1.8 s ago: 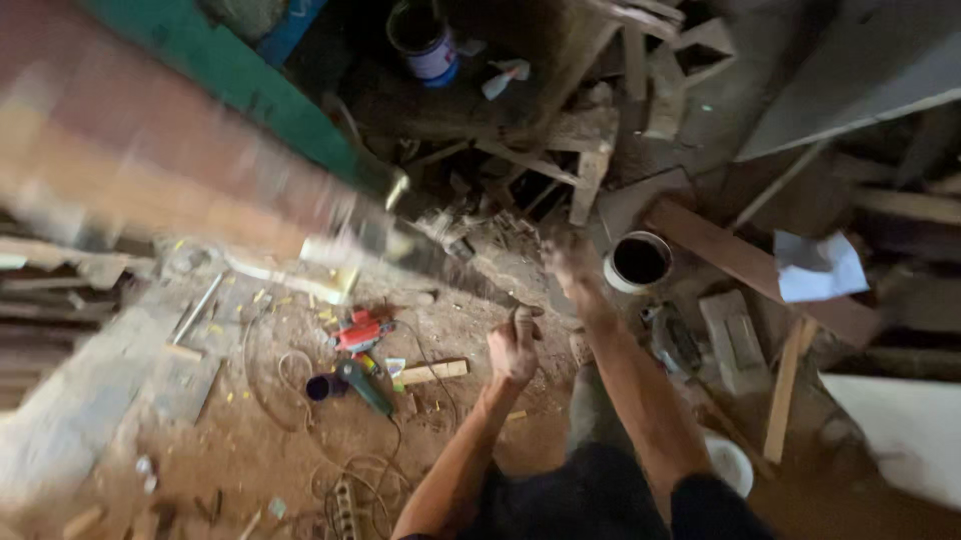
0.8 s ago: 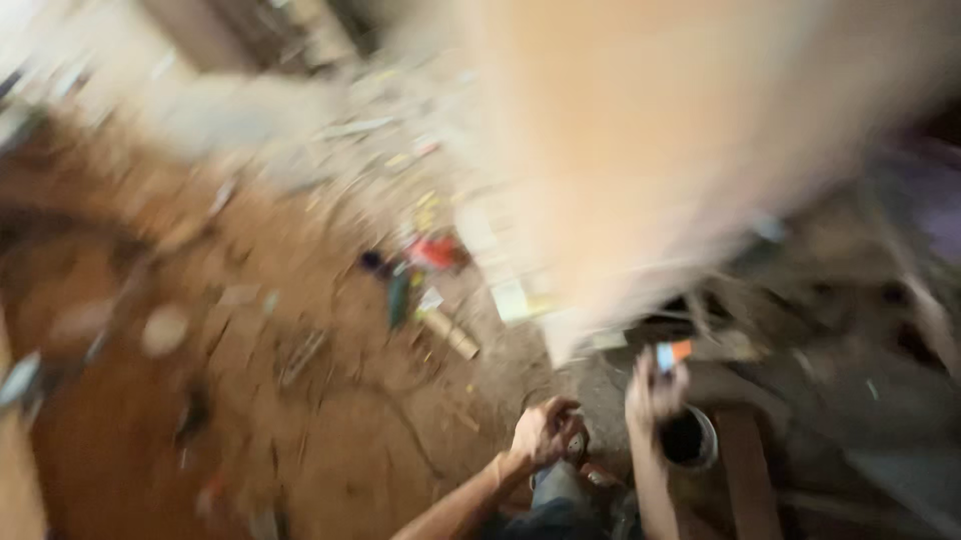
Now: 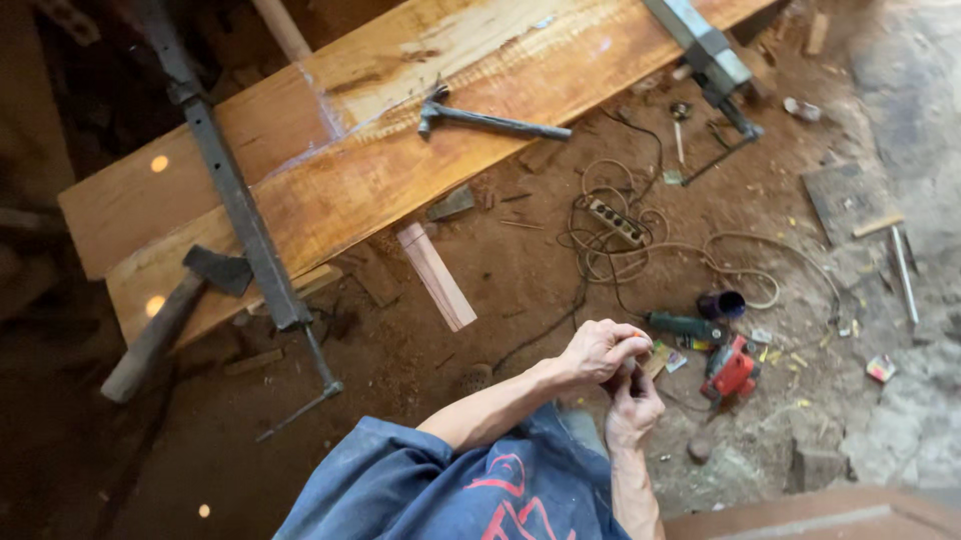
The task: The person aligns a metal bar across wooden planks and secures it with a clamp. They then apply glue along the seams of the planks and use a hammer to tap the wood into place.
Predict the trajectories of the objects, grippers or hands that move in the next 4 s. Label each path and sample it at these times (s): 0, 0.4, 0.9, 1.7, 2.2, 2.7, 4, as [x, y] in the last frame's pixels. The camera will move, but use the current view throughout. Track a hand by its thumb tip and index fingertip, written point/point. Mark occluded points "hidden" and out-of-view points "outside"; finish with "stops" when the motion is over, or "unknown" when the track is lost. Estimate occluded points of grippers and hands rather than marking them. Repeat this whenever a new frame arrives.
small white glue bottle: [629, 368] [637, 220] [630, 104] [550, 36] [538, 34] outside [560, 5]
orange bottle cap: hidden hidden [616, 87] [556, 35] [520, 5] hidden [566, 17]
left hand: [643, 346]/[647, 352] [635, 186]/[639, 191] [624, 68]/[633, 78] [522, 26]/[539, 30] outside/[517, 3] outside/[530, 8] [503, 49]/[496, 33]
right hand: [624, 370]/[623, 359] [631, 225]/[630, 220] [627, 106]/[619, 111] [543, 38]/[540, 39] [537, 32]/[532, 40] outside/[567, 4] [561, 4]/[565, 4]

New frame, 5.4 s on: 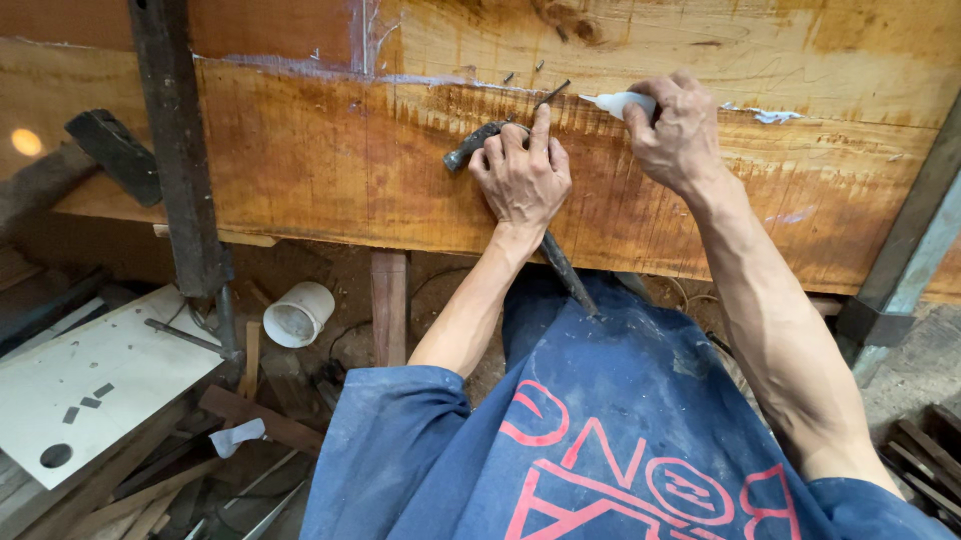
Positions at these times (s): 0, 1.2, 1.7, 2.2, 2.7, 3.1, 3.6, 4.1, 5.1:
small white glue bottle: [623, 105] [614, 125] [945, 193] outside outside stops
blue bar clamp's metal screw handle: [698, 376] [698, 376] hidden hidden hidden [773, 362] [871, 327] [835, 275] [888, 252]
left hand: [554, 141]/[544, 107] [527, 159]/[521, 133] [624, 172]/[629, 153] [865, 236]/[872, 223] [874, 241]/[898, 219] [860, 260]/[889, 240] [891, 268]/[896, 259] [861, 281]/[822, 280] outside/[948, 243]
right hand: [634, 107]/[637, 95] [624, 131]/[625, 112] [897, 209]/[905, 206] outside outside [858, 371]/[869, 365] outside outside/[959, 258] outside

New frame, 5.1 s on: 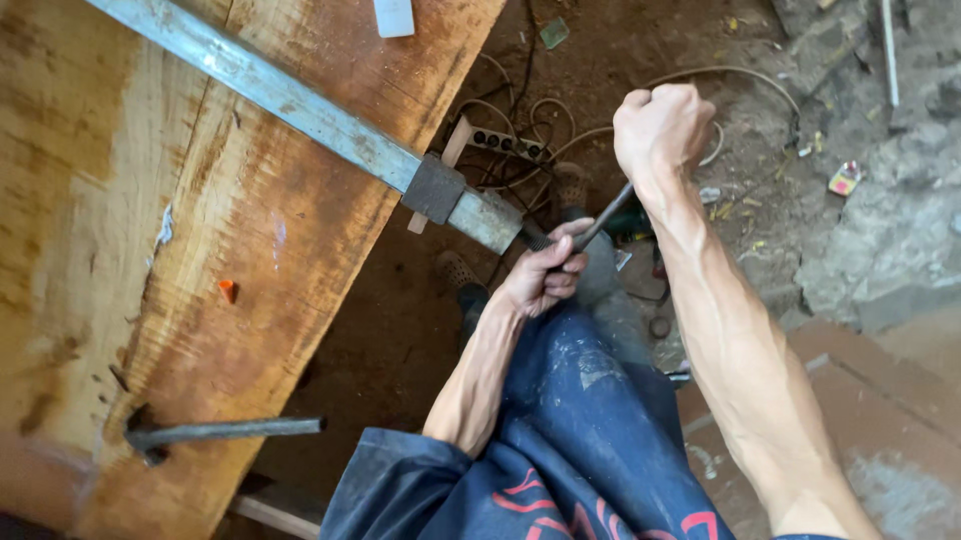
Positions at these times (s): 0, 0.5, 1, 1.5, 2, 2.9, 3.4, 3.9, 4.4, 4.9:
blue bar clamp's metal screw handle: [605, 216] [509, 270] [539, 256] [551, 285] [486, 345] [463, 420] [458, 406] [419, 353] [432, 340] [445, 327]
left hand: [561, 238]/[584, 225] [448, 272]/[497, 259] [466, 269]/[489, 278] [493, 304]/[503, 327] [466, 372]/[462, 388] [485, 324]/[491, 358] [482, 266]/[508, 258] [490, 255]/[516, 267] [443, 273]/[476, 275] [430, 305]/[448, 305]
right hand: [644, 91]/[650, 110] [539, 179]/[555, 179] [561, 155]/[579, 162] [542, 184]/[565, 195] [443, 277]/[454, 281] [458, 441]/[446, 426] [410, 460]/[401, 456] [357, 407]/[360, 412] [331, 322]/[359, 331] [449, 242]/[471, 240]

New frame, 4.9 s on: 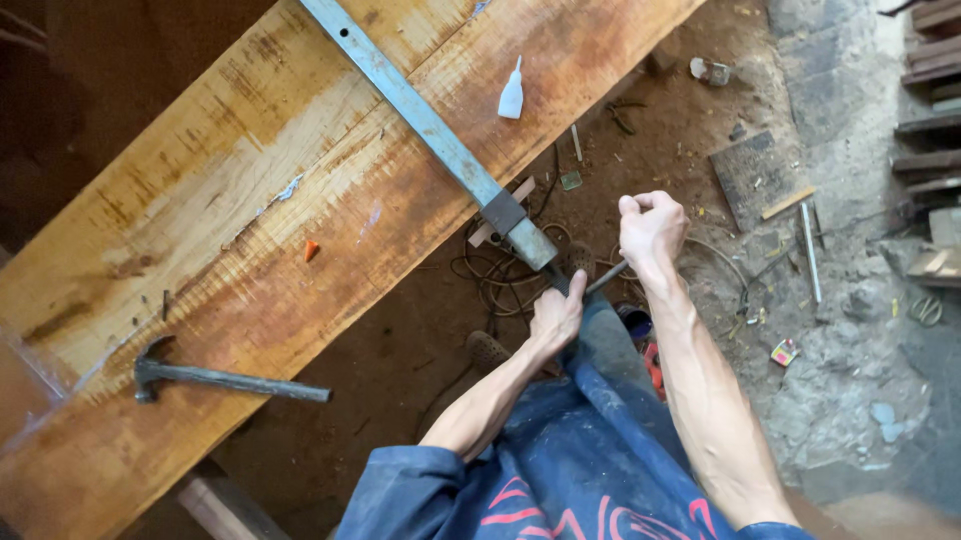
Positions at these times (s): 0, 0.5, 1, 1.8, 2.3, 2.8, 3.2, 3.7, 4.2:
blue bar clamp's metal screw handle: [605, 278] [630, 259] [647, 254] [578, 291] [546, 310] [573, 298] [568, 315] [576, 324] [609, 330]
left hand: [581, 274]/[570, 297] [596, 278]/[585, 299] [597, 281]/[611, 271] [576, 277]/[570, 288] [555, 258]/[554, 273] [561, 262]/[562, 276] [566, 324]/[553, 325] [575, 356]/[537, 364] [588, 359]/[557, 349]
right hand: [626, 199]/[633, 203] [653, 178]/[653, 190] [639, 188]/[640, 198] [552, 252]/[549, 262] [507, 279]/[506, 292] [575, 281]/[565, 278] [552, 294]/[538, 303] [571, 275]/[572, 282] [639, 264]/[641, 272]

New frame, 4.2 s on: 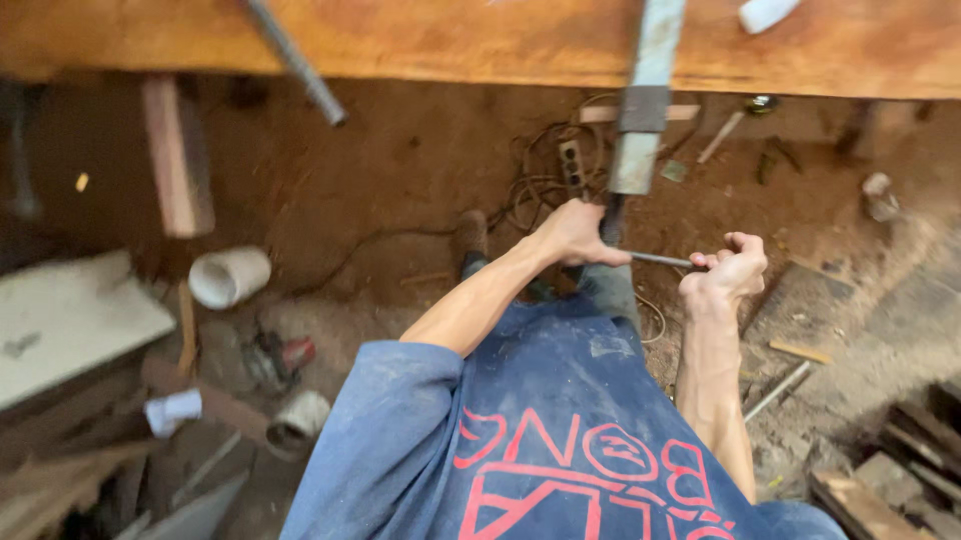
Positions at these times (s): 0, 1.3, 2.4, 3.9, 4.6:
blue bar clamp's metal screw handle: [658, 260] [649, 245] [722, 327] [790, 267] [768, 256]
left hand: [621, 260]/[598, 234] [599, 151]/[621, 179] [787, 258]/[764, 269] [771, 256]/[714, 264] [790, 230]/[808, 220]
right hand: [742, 233]/[736, 241] [728, 222]/[725, 222] [686, 229]/[670, 224] [898, 242]/[882, 245] [829, 230]/[810, 242]

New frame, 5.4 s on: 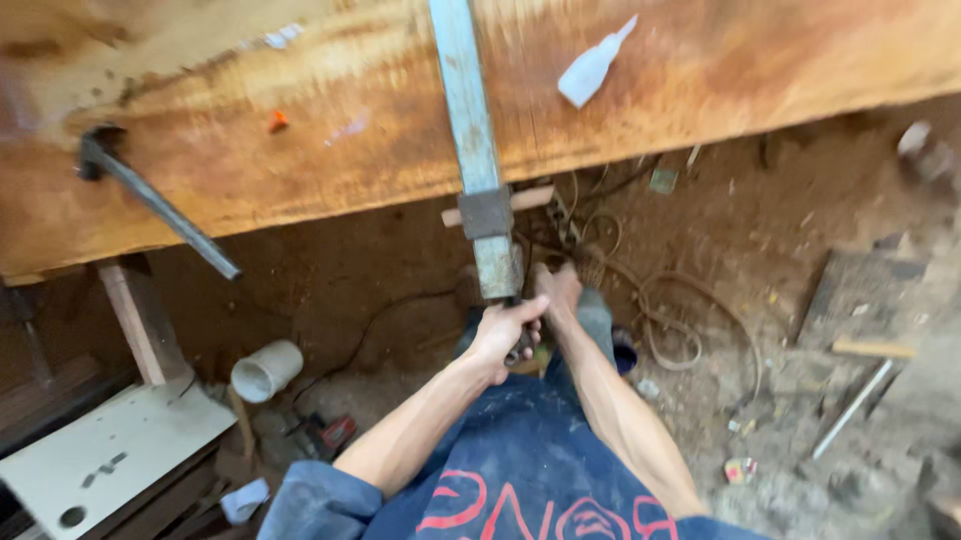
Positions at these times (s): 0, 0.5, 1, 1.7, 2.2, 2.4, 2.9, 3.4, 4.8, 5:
small white glue bottle: [590, 69] [593, 117] [373, 289] [97, 313] [56, 267] [71, 240] outside outside outside outside
left hand: [543, 301]/[535, 318] [458, 326]/[474, 319] [346, 396]/[359, 390] [128, 386]/[136, 382] outside outside outside outside stops
right hand: [544, 267]/[549, 275] [548, 138]/[590, 151] [325, 344]/[349, 331] [60, 344]/[70, 330] [19, 283]/[36, 275] [30, 257]/[50, 252] outside outside outside outside

